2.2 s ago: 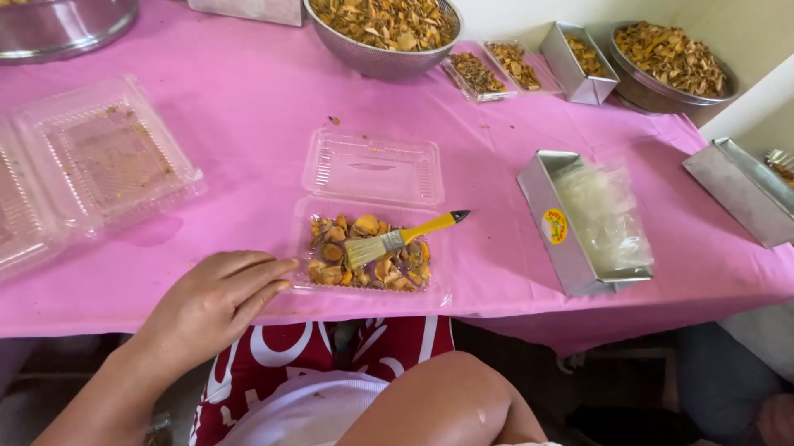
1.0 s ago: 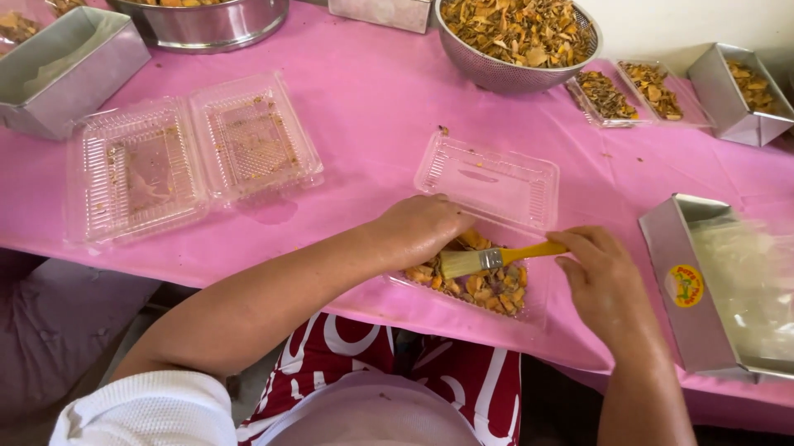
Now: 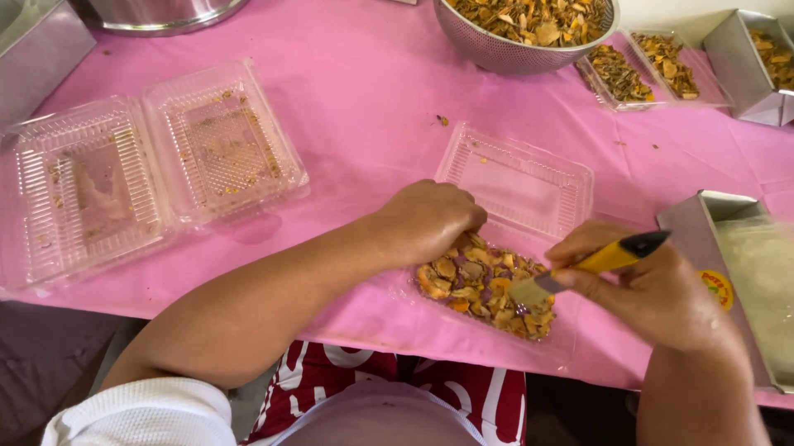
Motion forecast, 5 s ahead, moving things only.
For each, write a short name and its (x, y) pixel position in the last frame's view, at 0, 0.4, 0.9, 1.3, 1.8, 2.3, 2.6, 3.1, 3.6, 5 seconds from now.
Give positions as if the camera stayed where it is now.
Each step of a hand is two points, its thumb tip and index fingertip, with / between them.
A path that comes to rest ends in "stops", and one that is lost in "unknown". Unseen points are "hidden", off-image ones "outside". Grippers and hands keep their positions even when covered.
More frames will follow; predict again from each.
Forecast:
yellow-handled paintbrush: (588, 265) (628, 232) (580, 256) (611, 232) (527, 244) (616, 194) (626, 193) (628, 195) (623, 205) (614, 212)
rounded yellow dried root slice: hidden hidden hidden (458, 201) (465, 198) (488, 186) (472, 162) (473, 196) stops
small dried root slice: hidden hidden hidden hidden hidden hidden hidden hidden (468, 217) (445, 196)
left hand: (466, 235)/(452, 243) (470, 249)/(459, 244) (455, 232)/(447, 248) (457, 201)/(435, 216) (458, 212)/(460, 212) (478, 193)/(479, 185) (470, 168)/(466, 162) (469, 233)/(451, 251) (457, 209)/(489, 186) (421, 256)/(424, 269)
right hand: (558, 274)/(546, 249) (603, 230)/(592, 223) (587, 246)/(576, 243) (599, 208)/(593, 218) (544, 219)/(540, 217) (616, 176)/(607, 184) (618, 168)/(608, 180) (628, 169)/(618, 182) (624, 180)/(614, 188) (606, 182)/(592, 188)

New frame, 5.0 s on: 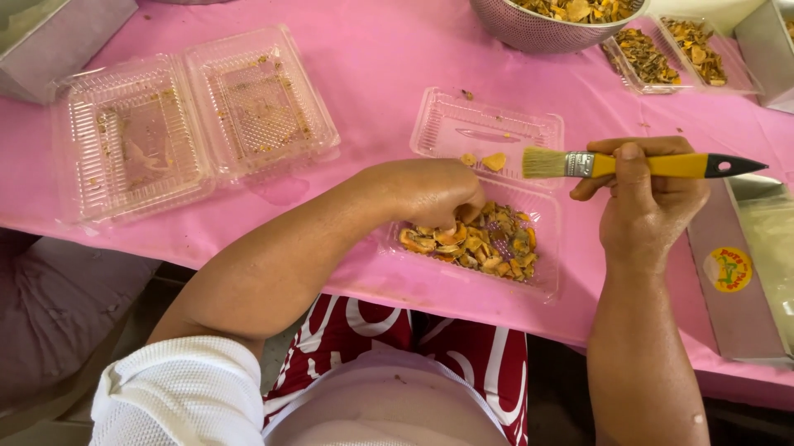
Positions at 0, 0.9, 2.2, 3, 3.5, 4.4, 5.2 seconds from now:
yellow-handled paintbrush: (635, 165) (641, 165) (598, 181) (586, 200) (609, 190) (592, 198) (581, 198)
orange dried root slice: hidden hidden (485, 158) (459, 138) (453, 126) stops
brownish dried root slice: hidden hidden hidden hidden hidden (492, 165) (483, 147)
left hand: (441, 218)/(444, 228) (443, 205)/(460, 219) (475, 163)/(483, 156) (461, 126)/(457, 140) (468, 239)/(489, 231) (480, 179)/(497, 140) (486, 148)/(488, 118)
right hand: (628, 142)/(614, 151) (632, 143)/(622, 153) (598, 172)/(599, 173) (570, 179)/(568, 181) (596, 171)/(595, 175) (578, 183)/(580, 183) (556, 193)/(562, 197)

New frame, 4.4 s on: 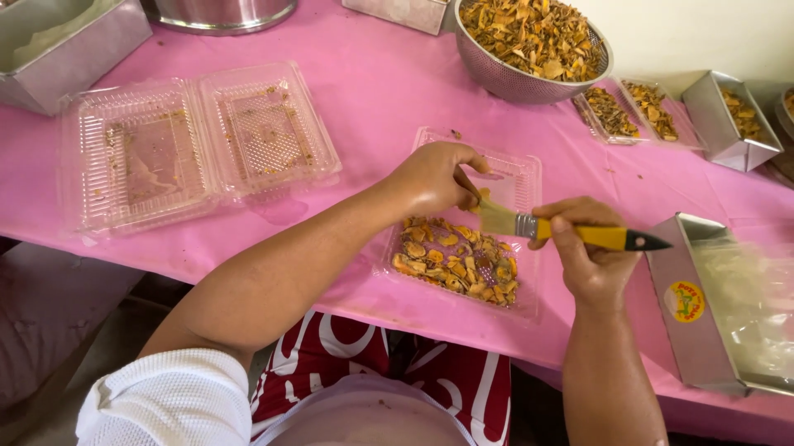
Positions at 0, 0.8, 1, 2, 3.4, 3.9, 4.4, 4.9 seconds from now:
yellow-handled paintbrush: (568, 230) (560, 231) (571, 236) (612, 227) (612, 217) (615, 219) (610, 207) (572, 228)
brownish dried root slice: (480, 198) (473, 183) (476, 167) (437, 178) stops
long dried root slice: hidden hidden hidden hidden hidden hidden (501, 208) (494, 180)
left hand: (470, 211)/(485, 177) (475, 183)/(477, 157) (473, 174)/(476, 151) (472, 243)/(480, 255) (483, 251)/(494, 252) (483, 225)/(496, 226) (502, 211)/(514, 180) (501, 179)/(503, 150)
right hand: (557, 217)/(558, 217) (538, 225)/(543, 229) (542, 222)/(548, 228) (605, 204)/(606, 217) (610, 200)/(604, 207) (612, 201)/(606, 211) (605, 195)/(599, 205) (586, 203)/(580, 212)

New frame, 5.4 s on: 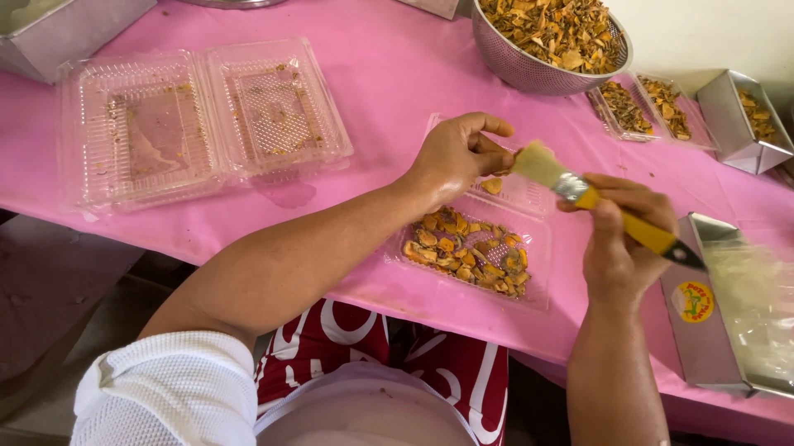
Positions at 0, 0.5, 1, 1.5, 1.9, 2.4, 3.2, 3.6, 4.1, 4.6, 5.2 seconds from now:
yellow-handled paintbrush: (605, 207) (600, 214) (636, 213) (637, 214) (614, 225) (562, 236) (638, 211) (642, 210) (643, 208) (575, 233) (624, 211)
long dried root slice: (511, 159) (496, 148) (484, 164) (484, 164) hidden hidden hidden hidden hidden hidden hidden
thin dried root slice: hidden hidden hidden hidden hidden (474, 188) (485, 159) (487, 178) (487, 178) hidden hidden
oval dried root slice: hidden hidden hidden hidden hidden hidden hidden hidden hidden (488, 196) (494, 157)
left hand: (512, 159)/(512, 137) (494, 142)/(492, 151) (508, 248)/(506, 243) (530, 246)/(520, 242) (463, 209)/(507, 192) (477, 209)/(488, 179) (495, 163)/(494, 151) (472, 219)/(466, 236) (467, 218)/(462, 231) (477, 211)/(480, 209) (484, 165)/(481, 174)
right hand: (594, 205)/(590, 208) (592, 192)/(587, 193) (630, 189)/(620, 189) (632, 191)/(622, 193) (606, 200)/(596, 198) (554, 220)/(559, 225) (635, 185)/(630, 204) (642, 183)/(634, 201) (641, 181)/(636, 197) (566, 216)/(565, 215) (606, 189)/(601, 194)

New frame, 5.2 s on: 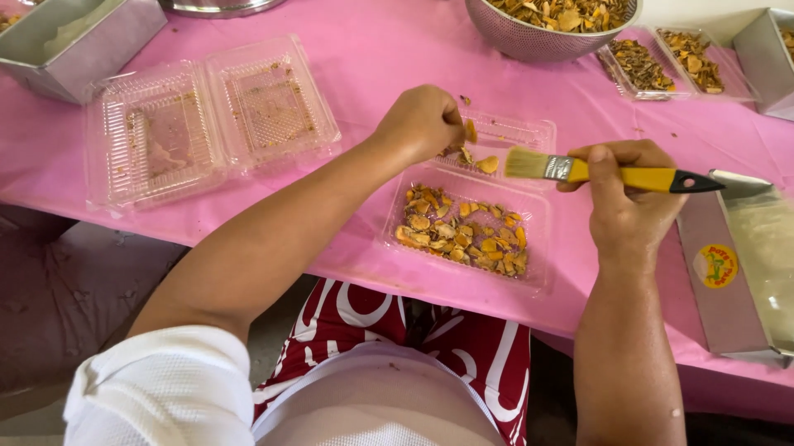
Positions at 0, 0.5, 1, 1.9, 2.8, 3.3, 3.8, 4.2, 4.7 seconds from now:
yellow-handled paintbrush: (608, 172) (607, 173) (604, 175) (586, 183) (587, 183) (587, 185) (585, 182) (582, 185) (581, 178)
oval dried root slice: (470, 130) (454, 129) hidden hidden hidden hidden hidden hidden hidden
left hand: (467, 141)/(465, 150) (458, 208)/(457, 218) (454, 187)/(465, 195) (468, 133)/(486, 130) (437, 202)/(445, 213) (437, 212)/(443, 226) (448, 214)/(453, 230) (475, 198)/(465, 224) (475, 185)/(470, 181)
right hand: (587, 151)/(584, 158) (596, 146)/(588, 152) (592, 151)/(585, 155) (573, 154)/(569, 164) (572, 156)/(566, 166) (572, 156)/(565, 166) (572, 156)/(565, 166) (569, 158)/(560, 166) (563, 161)/(561, 168)

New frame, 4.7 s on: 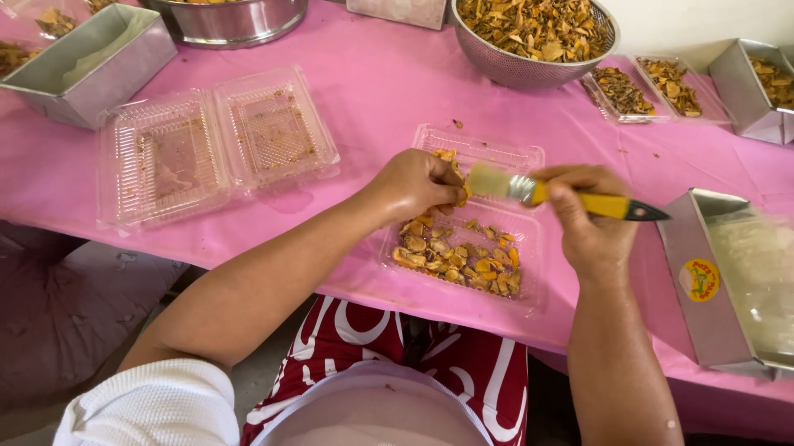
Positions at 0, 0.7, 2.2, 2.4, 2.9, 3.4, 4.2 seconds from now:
yellow-handled paintbrush: (563, 196) (557, 199) (568, 199) (567, 199) (568, 200) (569, 200) (531, 230)
orange dried root slice: (462, 196) (463, 183) (468, 180) (468, 180) (468, 180) (468, 180) hidden
left hand: (466, 204)/(462, 199) (461, 183)/(462, 176) (394, 221)/(400, 241) (396, 219)/(405, 237) (419, 229)/(417, 236) (411, 220)/(419, 234) (440, 223)/(458, 195)
right hand: (546, 181)/(545, 186) (528, 187)/(537, 193) (551, 173)/(552, 182) (550, 173)/(549, 183) (549, 174)/(547, 184) (551, 174)/(549, 183) (506, 208)/(515, 223)

